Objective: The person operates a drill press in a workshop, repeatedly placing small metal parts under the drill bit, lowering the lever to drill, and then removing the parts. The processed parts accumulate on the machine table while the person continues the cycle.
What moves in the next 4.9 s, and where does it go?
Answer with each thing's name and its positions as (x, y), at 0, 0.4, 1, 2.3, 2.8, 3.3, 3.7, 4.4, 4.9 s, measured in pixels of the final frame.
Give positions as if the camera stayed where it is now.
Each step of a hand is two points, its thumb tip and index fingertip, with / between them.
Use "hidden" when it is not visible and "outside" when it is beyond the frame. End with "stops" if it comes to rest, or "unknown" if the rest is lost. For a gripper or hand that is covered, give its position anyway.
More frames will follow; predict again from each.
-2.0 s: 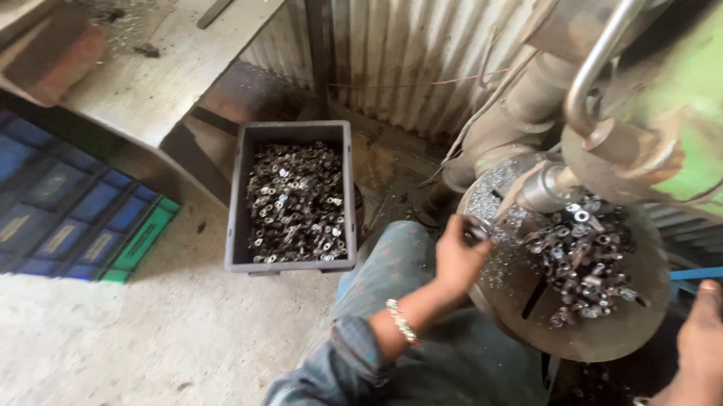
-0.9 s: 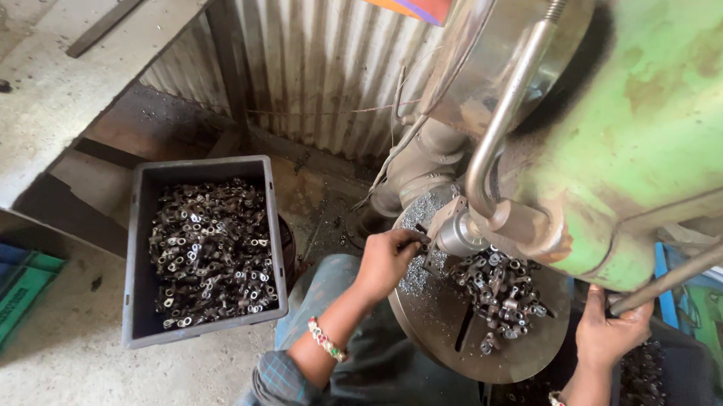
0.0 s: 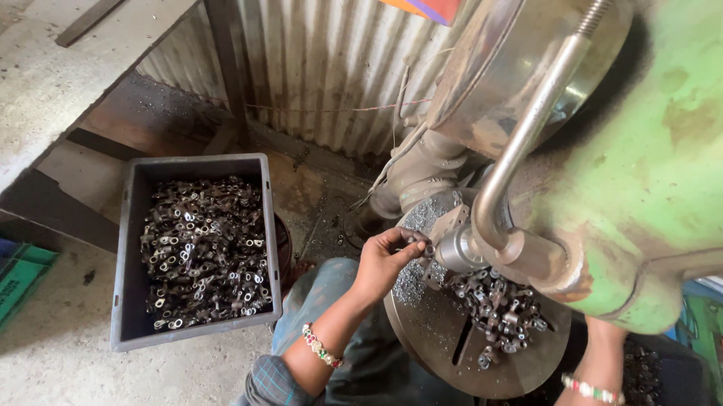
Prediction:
drill press feed lever: hidden hidden (664, 286) (679, 273) (658, 288) (637, 301) (650, 283) stops
small dark metal part: (416, 240) (415, 236) (411, 232) (415, 248) (421, 233) (409, 232) (374, 234) (309, 237) hidden
left hand: (423, 245)/(425, 243) (420, 239)/(422, 238) (409, 225)/(393, 239) (420, 235)/(420, 246) (423, 222)/(423, 233) (407, 207)/(414, 228) (387, 197)/(389, 213) (288, 223)/(308, 218) (472, 353)/(464, 329)
right hand: (609, 254)/(616, 237) (606, 218)/(609, 211) (600, 300)/(591, 295) (601, 267)/(599, 274) (593, 227)/(594, 230) (596, 299)/(600, 300) (587, 300)/(597, 298) (585, 293)/(588, 287) (582, 301)/(596, 297)

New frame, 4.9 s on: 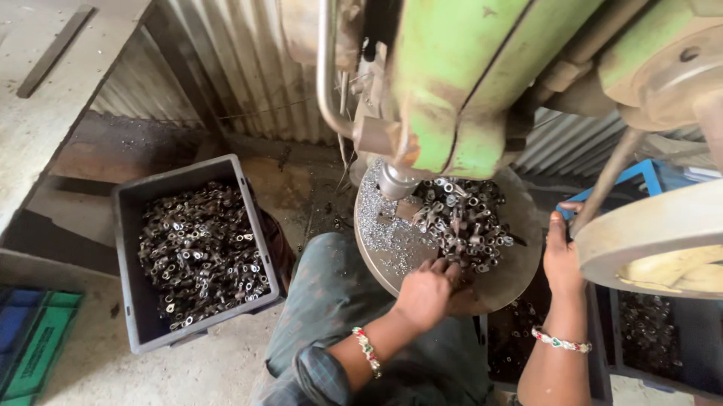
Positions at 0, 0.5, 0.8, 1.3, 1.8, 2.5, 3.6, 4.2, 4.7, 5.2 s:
drill press feed lever: (608, 180) (607, 200) (606, 210) (640, 178) (646, 186) hidden (638, 186) hidden hidden (613, 156)
small dark metal part: hidden hidden (362, 219) (378, 193) (384, 192) (386, 192) (383, 193) (388, 202) (392, 185) hidden
left hand: (464, 289)/(452, 269) (466, 285)/(451, 263) (376, 222)/(369, 210) (387, 192)/(386, 190) (397, 194)/(387, 191) (394, 193)/(395, 193) (376, 182)/(375, 201) (392, 189)/(385, 207) (375, 173)/(373, 188) (454, 273)/(450, 266)
right hand: (555, 215)/(566, 207) (567, 212)/(572, 209) (572, 213)/(580, 210) (575, 211)/(585, 208) (580, 215)/(590, 215) (561, 119)/(565, 113) (582, 216)/(573, 214) (558, 179)/(566, 170) (545, 164)/(556, 159) (544, 218)/(567, 213)

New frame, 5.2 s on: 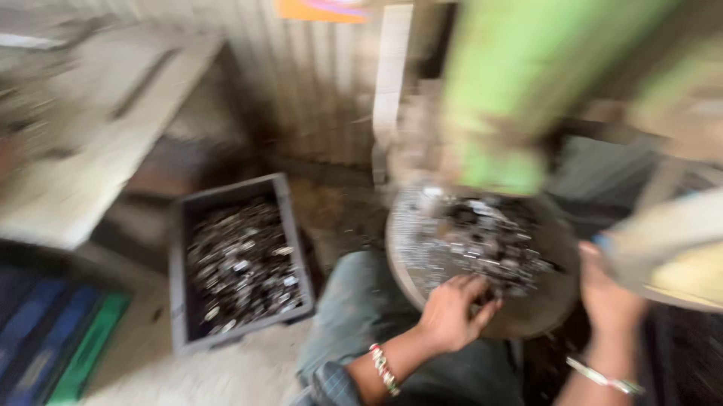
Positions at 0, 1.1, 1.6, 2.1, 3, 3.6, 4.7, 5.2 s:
drill press feed lever: (660, 189) (595, 207) (595, 205) (616, 204) (651, 201) (659, 219) (661, 210) (653, 201)
small dark metal part: hidden hidden hidden hidden (393, 217) (404, 205) (411, 211) (413, 217)
right hand: (585, 251)/(610, 247) (573, 241)/(601, 236) (574, 246)/(612, 236) (565, 246)/(577, 238) (585, 241)/(607, 236) (601, 243)/(617, 231) (607, 242)/(599, 237) (594, 206)/(597, 207)

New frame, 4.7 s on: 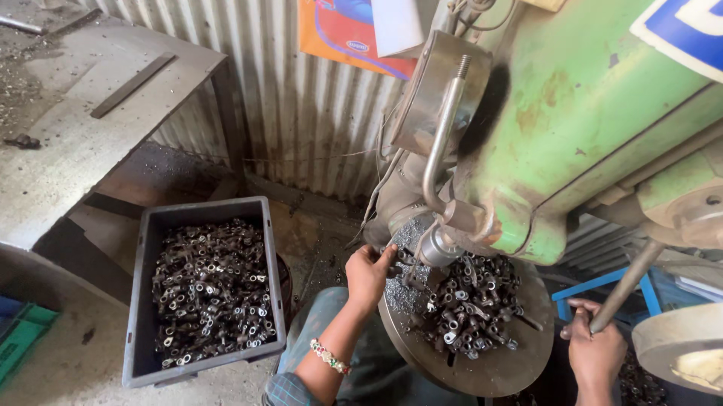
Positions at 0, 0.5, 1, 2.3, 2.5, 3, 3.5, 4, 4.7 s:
small dark metal part: hidden hidden hidden (396, 266) (400, 261) (396, 249) (385, 248) (401, 263) (408, 262)
left hand: (394, 247)/(388, 258) (405, 255)/(404, 261) (405, 248)/(402, 252) (399, 272)/(392, 259) (398, 265)/(398, 254) (409, 261)/(400, 243) (390, 247)/(387, 246) (406, 248)/(403, 255) (410, 247)/(408, 254)
right hand: (580, 309)/(573, 303) (568, 273)/(570, 274) (563, 241)/(562, 241) (567, 310)/(585, 309) (568, 308)/(587, 307) (568, 227)/(570, 235) (576, 277)/(572, 281) (580, 303)/(572, 301) (567, 228)/(566, 230)

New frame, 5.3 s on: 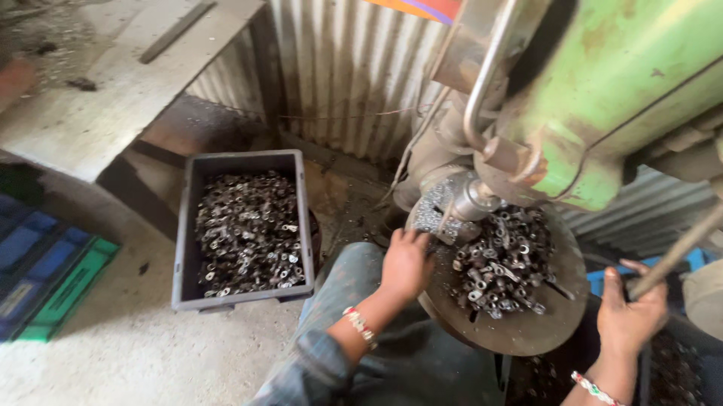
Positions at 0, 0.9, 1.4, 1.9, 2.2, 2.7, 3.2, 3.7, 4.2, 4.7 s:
drill press feed lever: (676, 254) (665, 266) (659, 272) (679, 254) (683, 256) (691, 261) (688, 261) (685, 261) (675, 254) hidden
small dark metal part: hidden hidden (410, 225) (427, 210) (430, 209) (439, 217) (437, 216) (425, 212) (432, 222) (440, 219)
left hand: (428, 258)/(429, 244) (441, 260)/(437, 258) (425, 231)/(411, 222) (436, 215)/(425, 210) (442, 212)/(429, 207) (439, 210)/(443, 213) (440, 221)/(442, 218) (422, 204)/(406, 220) (437, 206)/(432, 217) (448, 205)/(440, 211)
right hand: (608, 274)/(625, 271) (616, 278)/(626, 268) (611, 275)/(628, 273) (610, 270)/(628, 271) (610, 275)/(627, 277) (617, 276)/(631, 277) (613, 188)/(622, 182) (624, 279)/(617, 275) (619, 267)/(610, 262) (613, 173)/(612, 174)

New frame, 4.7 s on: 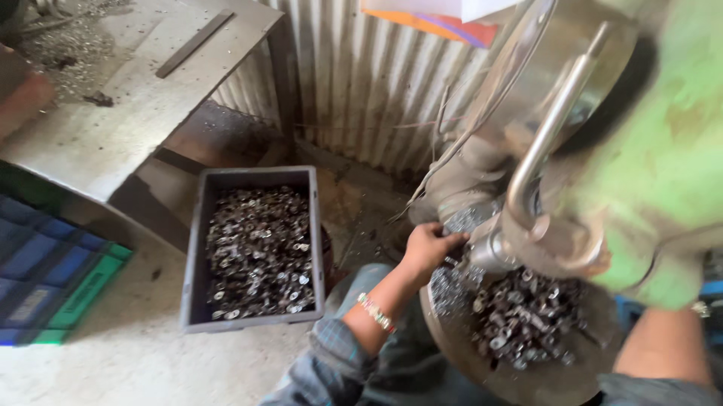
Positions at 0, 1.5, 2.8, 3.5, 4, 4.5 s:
drill press feed lever: hidden (713, 315) outside (722, 304) outside hidden
small dark metal part: hidden (416, 255) (453, 246) (444, 241) (452, 251) (460, 250)
left hand: (468, 233)/(459, 238) (425, 251)/(419, 247) (456, 250)/(462, 248) (441, 232)/(434, 241) (458, 237)/(450, 243) (466, 242)/(459, 248)
right hand: (651, 206)/(649, 207) (639, 321)/(669, 322) (658, 253)/(677, 244) (654, 323)/(649, 309) (658, 329)/(651, 316) (658, 217)/(654, 220)

